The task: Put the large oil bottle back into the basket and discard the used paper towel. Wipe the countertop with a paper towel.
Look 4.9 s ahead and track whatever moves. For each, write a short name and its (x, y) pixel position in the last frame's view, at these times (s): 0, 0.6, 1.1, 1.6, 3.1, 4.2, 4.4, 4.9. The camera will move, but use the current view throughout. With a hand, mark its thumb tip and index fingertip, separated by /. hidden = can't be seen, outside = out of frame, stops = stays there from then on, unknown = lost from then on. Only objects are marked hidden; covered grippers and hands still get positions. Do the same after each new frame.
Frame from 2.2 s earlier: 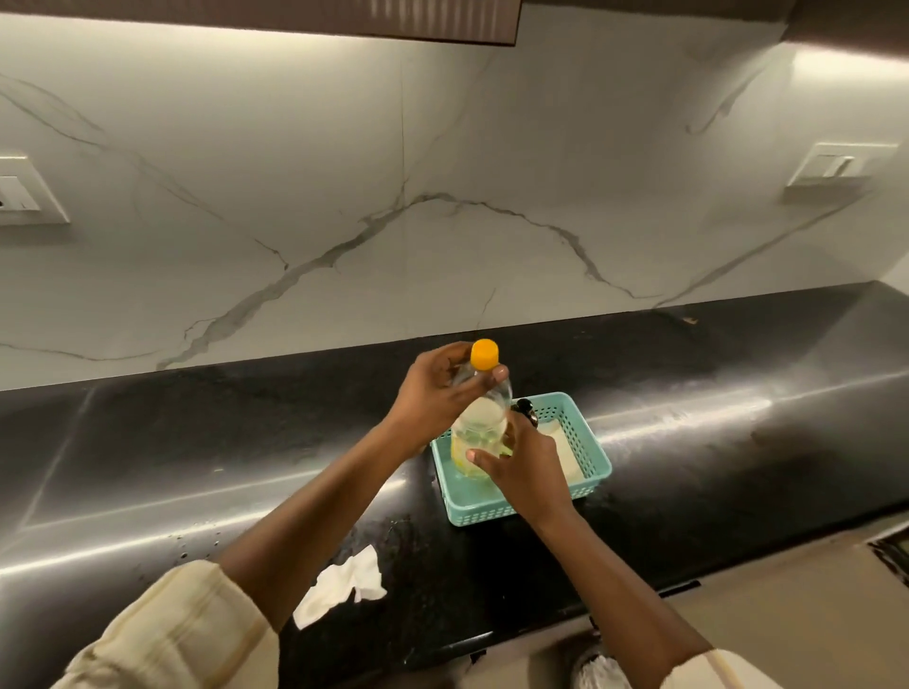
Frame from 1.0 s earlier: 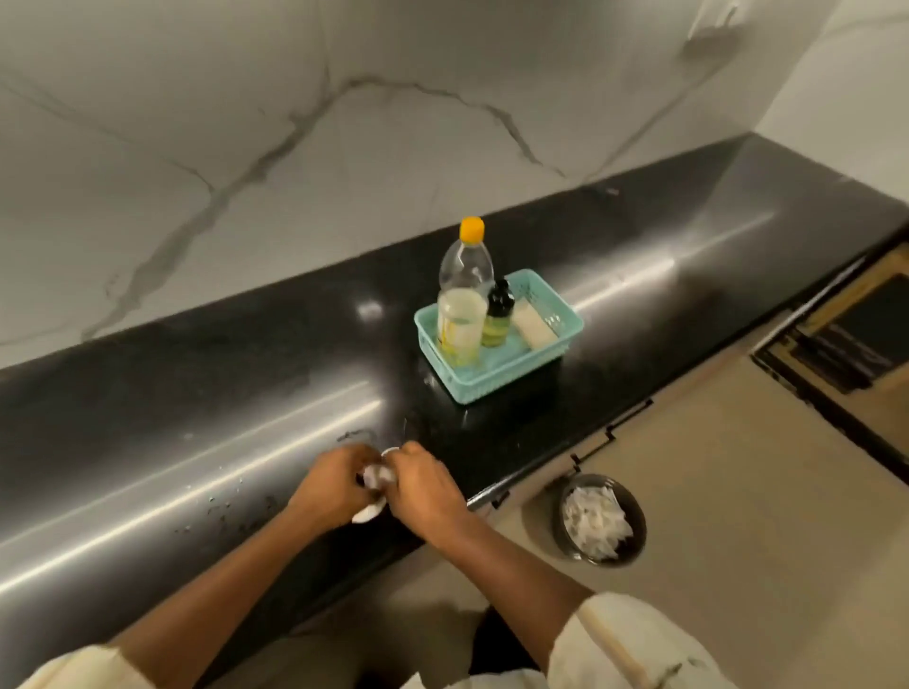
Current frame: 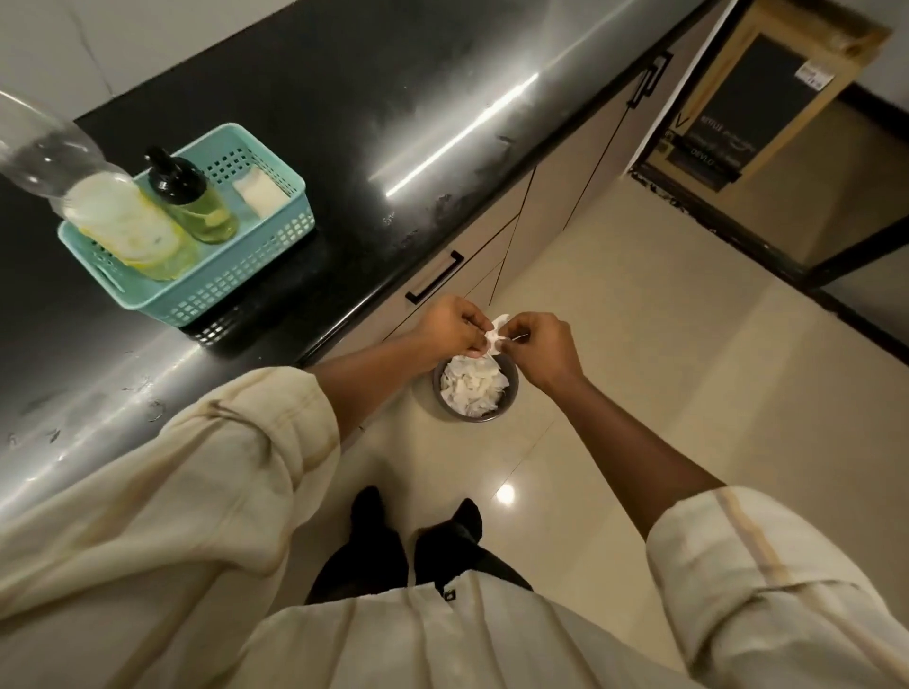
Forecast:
large clear oil bottle with yellow cap: (92, 199) (92, 199) (92, 199) (92, 199) (10, 60) outside stops
teal plastic basket: (192, 230) (192, 230) (192, 230) (192, 230) (110, 102) stops
small oil bottle with black top: (192, 196) (192, 196) (192, 196) (192, 196) (97, 77) (90, 73) stops
folded white paper towel: (260, 192) (260, 192) (260, 192) (260, 192) (166, 85) (167, 88) (143, 62) (186, 245)
left hand: (481, 347)/(485, 334) (471, 338)/(484, 293) (365, 344)/(369, 330) (88, 280)/(58, 291) (25, 149)/(33, 144) outside outside outside
right hand: (502, 346)/(502, 339) (525, 333)/(522, 317) (451, 335)/(441, 327) (283, 196)/(308, 192) (201, 74)/(203, 80) (167, 71)/(153, 61) (110, 10)/(124, 14) (151, 254)/(167, 249)

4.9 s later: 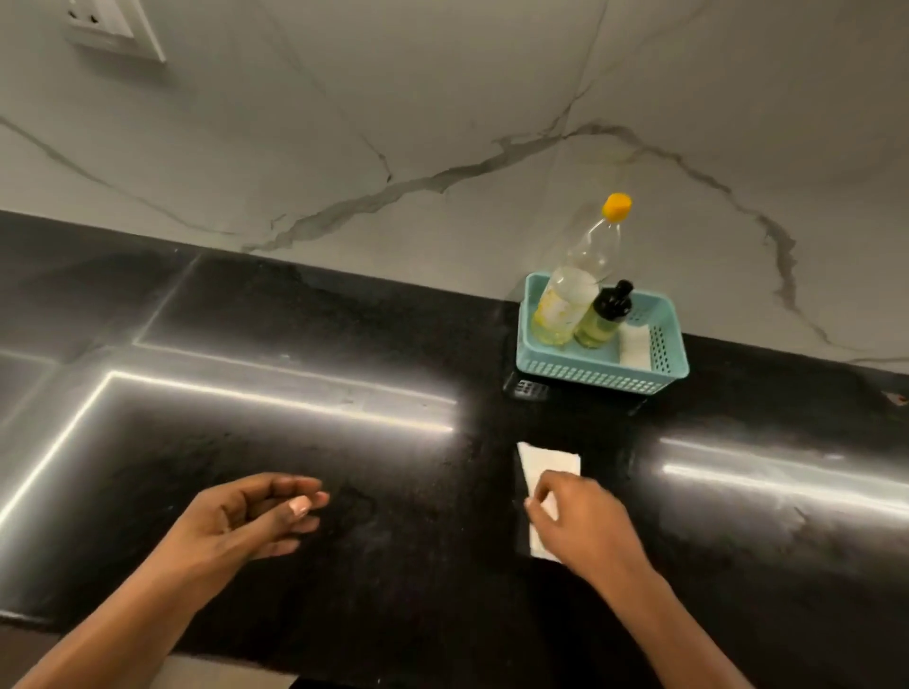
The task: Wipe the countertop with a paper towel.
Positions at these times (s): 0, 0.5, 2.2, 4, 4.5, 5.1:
folded white paper towel: (547, 490) (531, 480) (512, 517) outside outside (126, 363)
left hand: (299, 516)/(316, 493) (145, 660)/(188, 619) outside outside outside outside
right hand: (530, 500)/(540, 498) (490, 491)/(528, 455) (464, 516)/(490, 512) outside unknown

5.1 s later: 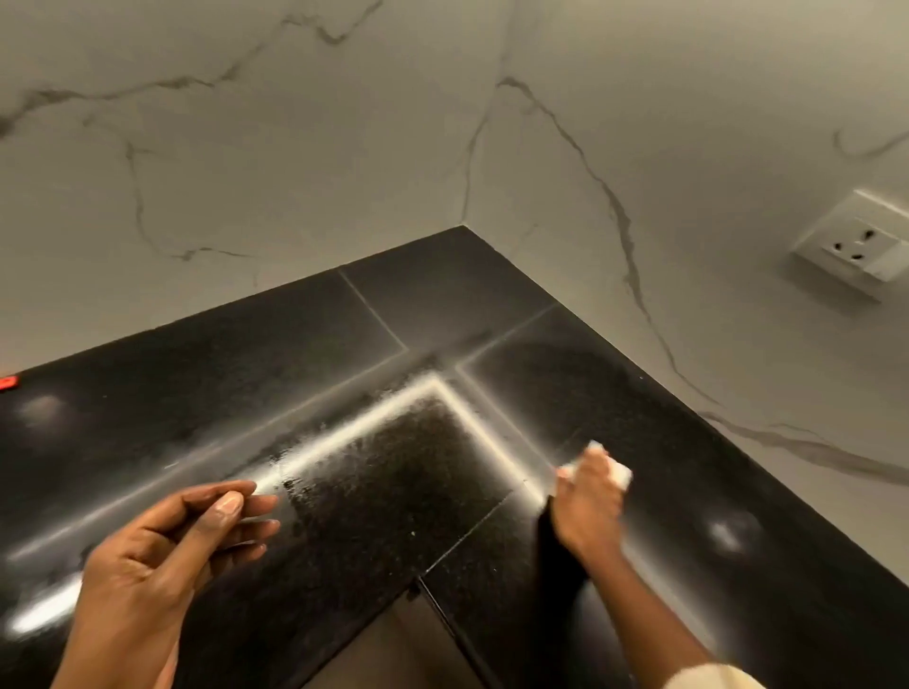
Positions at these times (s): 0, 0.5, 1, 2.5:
folded white paper towel: (596, 470) (431, 529) outside hidden
left hand: (223, 529)/(252, 488) (361, 541)/(369, 485) outside unknown
right hand: (567, 481)/(589, 462) (417, 550)/(424, 494) outside unknown

